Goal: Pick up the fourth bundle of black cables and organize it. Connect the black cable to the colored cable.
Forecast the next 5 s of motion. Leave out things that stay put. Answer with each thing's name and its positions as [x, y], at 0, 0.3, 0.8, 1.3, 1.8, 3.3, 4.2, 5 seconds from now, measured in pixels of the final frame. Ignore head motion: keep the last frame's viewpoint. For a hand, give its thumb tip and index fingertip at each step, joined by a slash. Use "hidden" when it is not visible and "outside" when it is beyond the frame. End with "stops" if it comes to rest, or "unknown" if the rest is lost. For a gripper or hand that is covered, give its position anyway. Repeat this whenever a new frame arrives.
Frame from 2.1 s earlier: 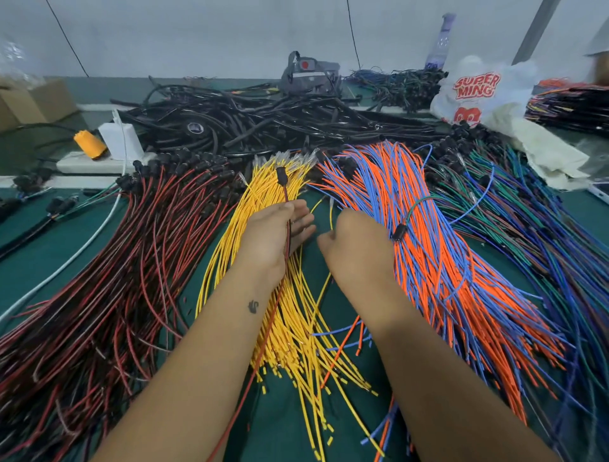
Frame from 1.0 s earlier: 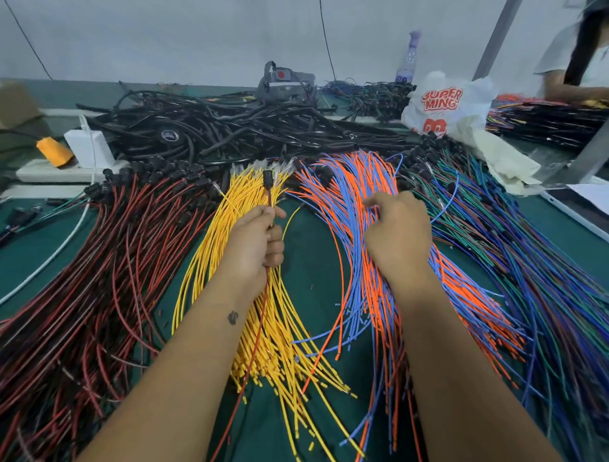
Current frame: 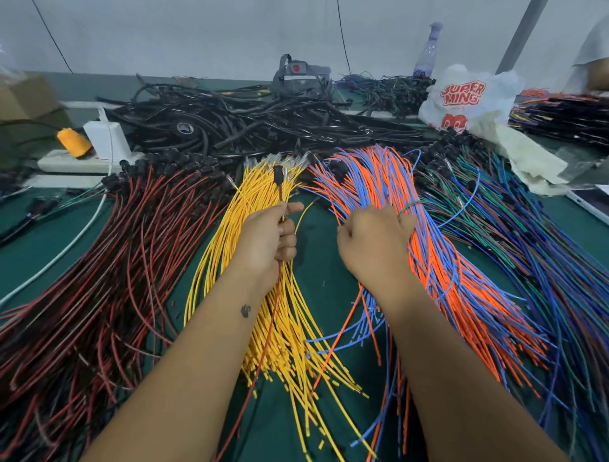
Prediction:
bundle of colored wires with connectors: [281, 267] [281, 266] [270, 250] [295, 254] [295, 247] [223, 247] [358, 275] [356, 278]
left hand: [283, 205]/[301, 207] [284, 200]/[302, 210] [298, 209]/[309, 213] [299, 205]/[321, 212] [306, 195]/[332, 197] [254, 130]/[239, 146] [368, 206]/[376, 222] [355, 201]/[371, 209]
right hand: [347, 220]/[349, 232] [304, 214]/[307, 222] [316, 185]/[319, 202] [320, 200]/[308, 207] [303, 207]/[300, 229] [266, 282]/[258, 311] [440, 209]/[426, 189] [422, 174]/[421, 184]

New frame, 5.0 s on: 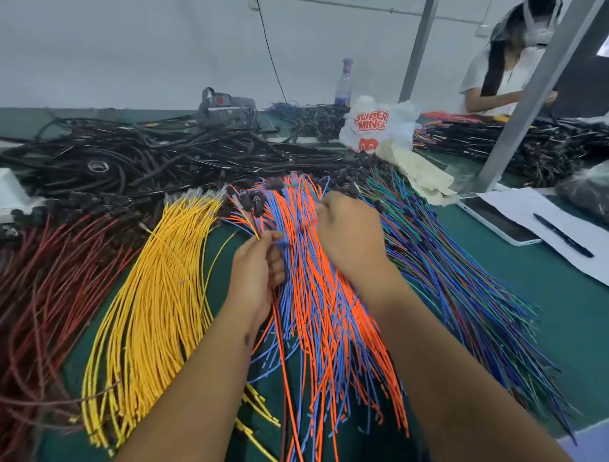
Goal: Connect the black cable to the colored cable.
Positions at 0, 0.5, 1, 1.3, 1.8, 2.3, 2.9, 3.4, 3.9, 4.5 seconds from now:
bundle of colored wires with connectors: [275, 305] [276, 303] [275, 295] [273, 293] [272, 287] [272, 292] [272, 291] [276, 305] [201, 294] [202, 307]
left hand: [268, 231]/[282, 238] [262, 226]/[281, 230] [262, 230]/[280, 234] [260, 229]/[280, 235] [260, 229]/[278, 234] [260, 229]/[278, 234] [261, 230]/[280, 234] [279, 233]/[293, 243] [201, 209]/[212, 217] [205, 234]/[221, 242]
right hand: [323, 202]/[326, 210] [304, 216]/[308, 226] [392, 232]/[387, 241] [362, 259]/[379, 250] [453, 146]/[449, 144] [383, 237]/[402, 222] [460, 153]/[457, 157] [404, 224]/[406, 237] [276, 125]/[266, 121] [214, 249]/[204, 249]

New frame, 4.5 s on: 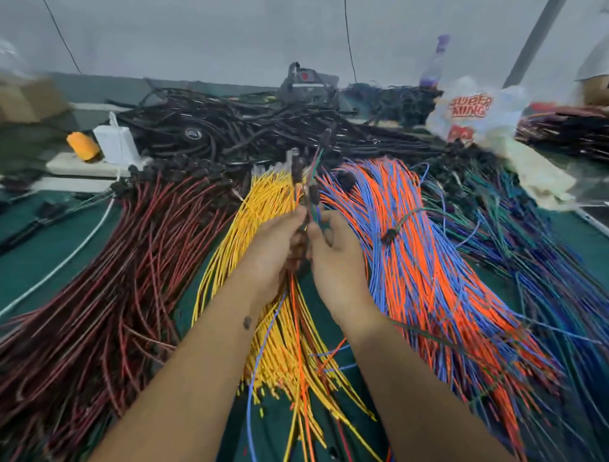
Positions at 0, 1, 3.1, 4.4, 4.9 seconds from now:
bundle of colored wires with connectors: [293, 281] [296, 283] [274, 259] [299, 248] [360, 182]
left hand: [302, 208]/[319, 218] [306, 207]/[311, 226] [283, 165]/[296, 182] [327, 149]/[348, 174] [339, 213]/[347, 229]
right hand: [309, 225]/[302, 223] [309, 223]/[302, 192] [403, 156]/[332, 214] [292, 236]/[294, 253] [387, 146]/[379, 168]

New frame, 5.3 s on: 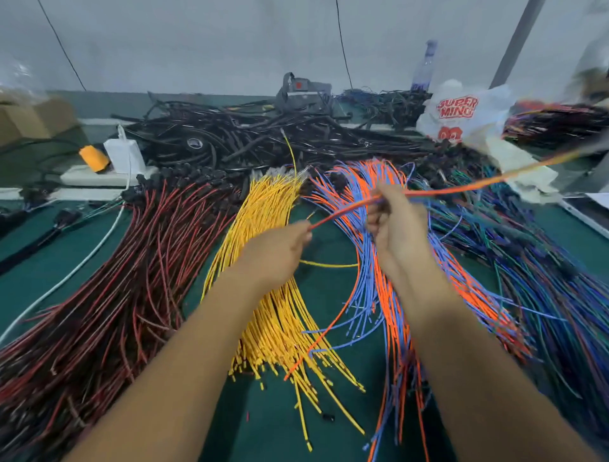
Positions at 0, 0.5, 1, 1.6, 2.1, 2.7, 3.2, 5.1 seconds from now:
bundle of colored wires with connectors: [366, 202] [391, 223] [397, 221] [391, 222] [389, 226] [384, 230] [383, 231] [402, 210]
left hand: [308, 232]/[302, 239] [316, 237]/[317, 245] [288, 237]/[288, 217] [294, 217]/[298, 216] [294, 219]/[298, 215] [235, 188]/[273, 177] [266, 187]/[294, 192] [311, 193]/[322, 202]
right hand: [376, 186]/[375, 193] [337, 212]/[332, 228] [364, 203]/[355, 214] [353, 202]/[343, 214] [327, 215]/[324, 217] [309, 225]/[303, 226] [307, 224]/[300, 223] [354, 190]/[347, 195]

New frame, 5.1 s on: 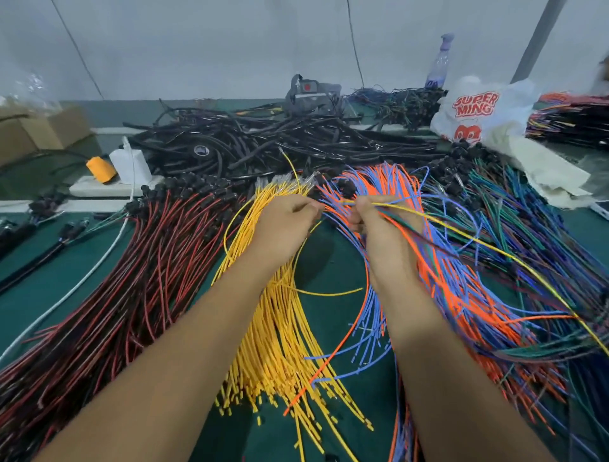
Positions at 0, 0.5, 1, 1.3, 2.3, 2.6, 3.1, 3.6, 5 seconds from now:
bundle of colored wires with connectors: [414, 221] [421, 238] [427, 253] [420, 242] [396, 242] [397, 243] [398, 249] [405, 242] [410, 249]
black cable sleeve: hidden hidden [369, 107] [226, 153] [202, 254] [218, 234] [222, 228] [222, 240] [194, 260]
left hand: [315, 204]/[327, 213] [353, 169]/[372, 134] [369, 109]/[380, 105] [303, 148]/[319, 142] [296, 233]/[292, 239] [291, 230]/[297, 218] [297, 238]/[297, 231] [289, 227]/[297, 223] [299, 236]/[306, 224]

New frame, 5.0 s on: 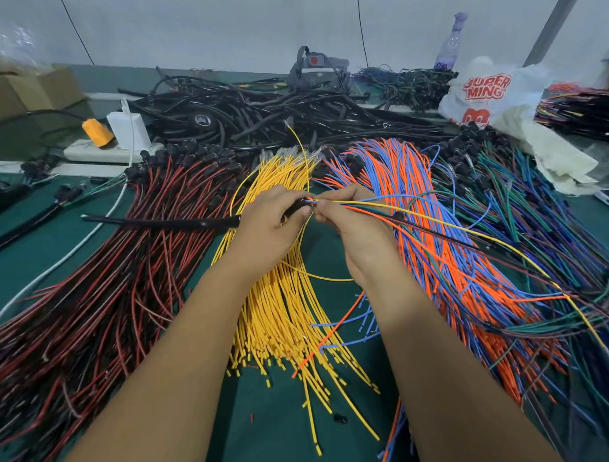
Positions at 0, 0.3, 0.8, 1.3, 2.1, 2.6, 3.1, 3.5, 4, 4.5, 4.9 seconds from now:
bundle of colored wires with connectors: [423, 221] [423, 223] [421, 223] [418, 222] [418, 219] [418, 220] [415, 219] [414, 215] [413, 216] [403, 206] [402, 197]
black cable sleeve: [200, 224] [195, 229] [200, 242] [192, 234] [192, 240] [193, 241] [204, 241] [188, 241] [210, 240] [179, 247] [182, 236]
left hand: [308, 205]/[315, 194] [310, 215]/[317, 206] [308, 205]/[312, 210] [313, 215]/[310, 216] [313, 214]/[311, 209] [316, 216]/[315, 217] [326, 218]/[328, 214] [310, 204]/[305, 216] [334, 220]/[319, 224] [304, 206]/[286, 228] [311, 215]/[294, 224]
right hand: [318, 206]/[318, 203] [317, 215]/[318, 212] [315, 204]/[316, 206] [316, 211]/[318, 209] [327, 198]/[328, 204] [325, 195]/[332, 209] [316, 193]/[323, 207] [366, 173]/[342, 194] [327, 186]/[319, 207] [373, 165]/[355, 187] [375, 161]/[354, 187]

